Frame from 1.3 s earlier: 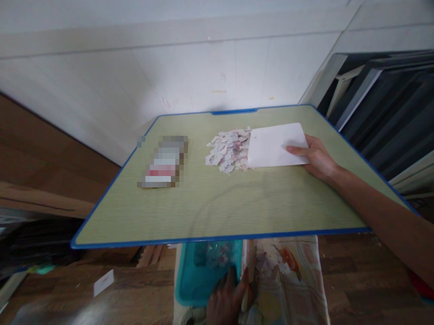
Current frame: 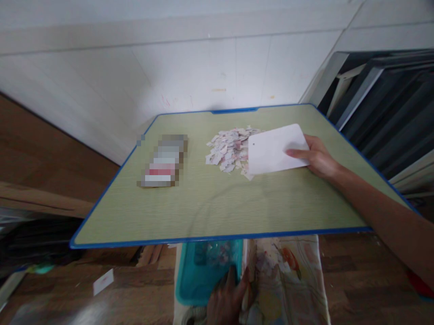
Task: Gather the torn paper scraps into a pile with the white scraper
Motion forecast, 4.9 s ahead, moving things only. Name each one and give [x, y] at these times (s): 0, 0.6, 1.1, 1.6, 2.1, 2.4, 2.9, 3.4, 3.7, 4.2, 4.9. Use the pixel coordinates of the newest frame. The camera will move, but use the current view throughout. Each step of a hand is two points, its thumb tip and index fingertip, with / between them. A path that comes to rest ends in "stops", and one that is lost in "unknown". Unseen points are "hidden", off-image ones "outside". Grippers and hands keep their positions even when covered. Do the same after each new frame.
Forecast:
white plastic scraper: [277, 150] [278, 153] [270, 162] [269, 163] [276, 162] [273, 170] [259, 173] [263, 174] [250, 184] [250, 187] [245, 192]
torn paper scrap: [249, 176] hidden hidden hidden [255, 197] [257, 206] [256, 208] [256, 208] [256, 208] hidden hidden
left hand: [231, 293]/[247, 268] [231, 298]/[247, 268] [232, 296]/[247, 268] [234, 299]/[247, 267] [234, 304]/[247, 268] [238, 323]/[246, 268] [236, 320]/[246, 269] [231, 299]/[247, 269] [230, 297]/[248, 269] [229, 298]/[247, 269] [227, 292]/[247, 270]
right hand: [287, 153]/[284, 143] [289, 155]/[285, 147] [283, 163]/[278, 157] [282, 165]/[278, 159] [288, 161]/[283, 154] [286, 168]/[279, 159] [273, 175]/[265, 167] [276, 175]/[270, 167] [267, 185]/[258, 176] [268, 187]/[258, 179] [264, 195]/[252, 185]

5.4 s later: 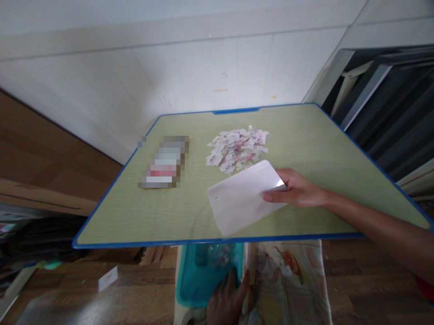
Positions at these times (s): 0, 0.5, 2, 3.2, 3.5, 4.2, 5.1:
white plastic scraper: [246, 197] [243, 201] [281, 191] [282, 143] [280, 151] [275, 161] [273, 161]
left hand: [228, 294]/[247, 271] [227, 294]/[247, 272] [235, 300]/[246, 270] [236, 300]/[247, 270] [234, 300]/[248, 270] [234, 299]/[247, 270] [237, 319]/[246, 271]
right hand: [266, 199]/[252, 189] [266, 207]/[251, 194] [296, 185]/[284, 180] [293, 140]/[294, 131] [291, 145]/[291, 136] [287, 154]/[286, 146] [286, 155]/[288, 147]

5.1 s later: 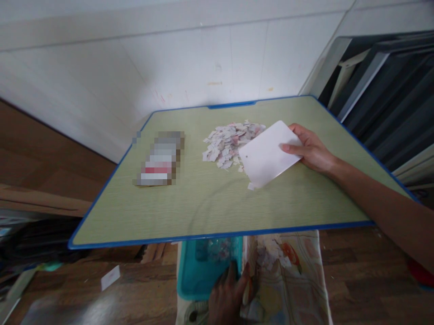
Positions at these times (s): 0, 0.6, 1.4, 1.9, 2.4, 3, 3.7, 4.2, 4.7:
white plastic scraper: [270, 154] [271, 152] [271, 155] [271, 158] [270, 161] [269, 156] [270, 176] [271, 184] [273, 171]
torn paper scrap: [252, 186] [261, 204] [261, 204] [261, 204] [261, 204] [261, 204] [270, 220] [275, 232] [275, 232]
left hand: [238, 309]/[246, 264] [233, 290]/[248, 263] outside/[246, 264] [246, 324]/[246, 264] outside/[246, 263] [245, 324]/[246, 264] outside/[246, 263] outside/[245, 264] outside/[245, 264]
right hand: [283, 148]/[285, 140] [284, 146]/[286, 138] [283, 149]/[283, 140] [284, 150]/[282, 142] [282, 152]/[279, 144] [282, 149]/[282, 141] [282, 164]/[277, 155] [282, 173]/[275, 162] [283, 161]/[280, 151]

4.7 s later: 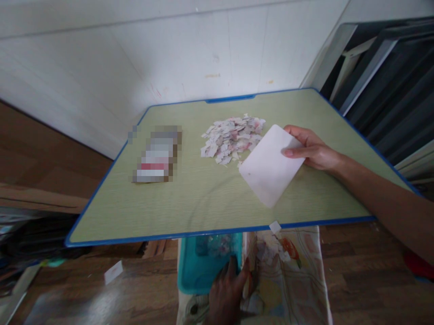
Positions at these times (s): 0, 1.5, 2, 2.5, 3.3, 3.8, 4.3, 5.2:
white plastic scraper: [273, 166] [297, 124] [294, 172] [274, 188] [299, 200] [265, 203] [242, 195] [237, 212]
left hand: [250, 324]/[245, 258] [231, 281]/[248, 259] [232, 280]/[250, 259] [236, 278]/[251, 258] [235, 278]/[250, 259] [235, 277]/[251, 258] [235, 277]/[251, 259] [231, 277]/[249, 258]
right hand: [283, 156]/[281, 146] [311, 133]/[317, 103] [305, 184]/[314, 161] [282, 207]/[286, 192] [304, 218]/[313, 211] [274, 218]/[276, 209] [257, 201]/[256, 193] [257, 217]/[255, 207]

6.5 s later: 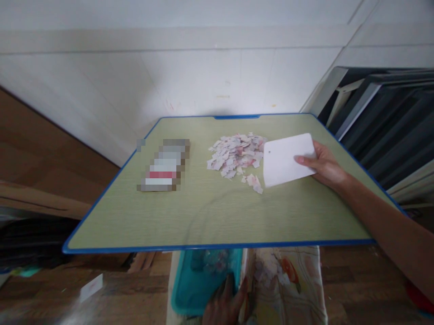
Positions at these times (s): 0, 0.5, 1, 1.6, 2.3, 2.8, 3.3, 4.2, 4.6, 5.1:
white plastic scraper: [289, 159] [285, 164] [282, 169] [280, 198] [285, 194] [285, 161] [284, 165] [275, 174] [272, 177] [252, 188]
torn paper scrap: [259, 190] [262, 195] [265, 202] [278, 243] [285, 246] hidden hidden hidden hidden hidden
left hand: [224, 300]/[245, 279] [223, 302]/[244, 277] [230, 313]/[243, 278] [231, 311]/[243, 278] [231, 319]/[244, 277] [230, 311]/[243, 278] outside/[244, 278] outside/[244, 278] outside/[244, 279] outside/[245, 279]
right hand: [295, 156]/[293, 145] [292, 165]/[289, 153] [291, 169]/[287, 157] [292, 193]/[279, 179] [294, 186]/[283, 172] [293, 162]/[289, 150] [292, 165]/[289, 153] [286, 174]/[279, 162] [282, 177]/[276, 165] [267, 189]/[260, 174]

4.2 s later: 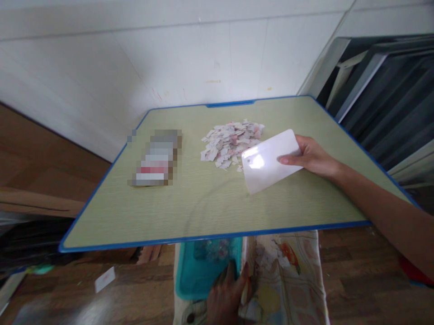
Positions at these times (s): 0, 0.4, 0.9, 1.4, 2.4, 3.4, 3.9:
white plastic scraper: [272, 162] [268, 164] [247, 176] [238, 193] [236, 195] [233, 198] [237, 200]
left hand: [238, 319]/[245, 263] [238, 307]/[245, 264] [236, 309]/[246, 264] [236, 317]/[245, 264] [229, 301]/[245, 265] [232, 305]/[246, 264] [232, 304]/[246, 265]
right hand: [283, 161]/[275, 149] [279, 164]/[272, 152] [263, 177]/[255, 162] [259, 193]/[250, 178] [257, 196]/[256, 183] [257, 197]/[255, 185] [260, 198]/[253, 184]

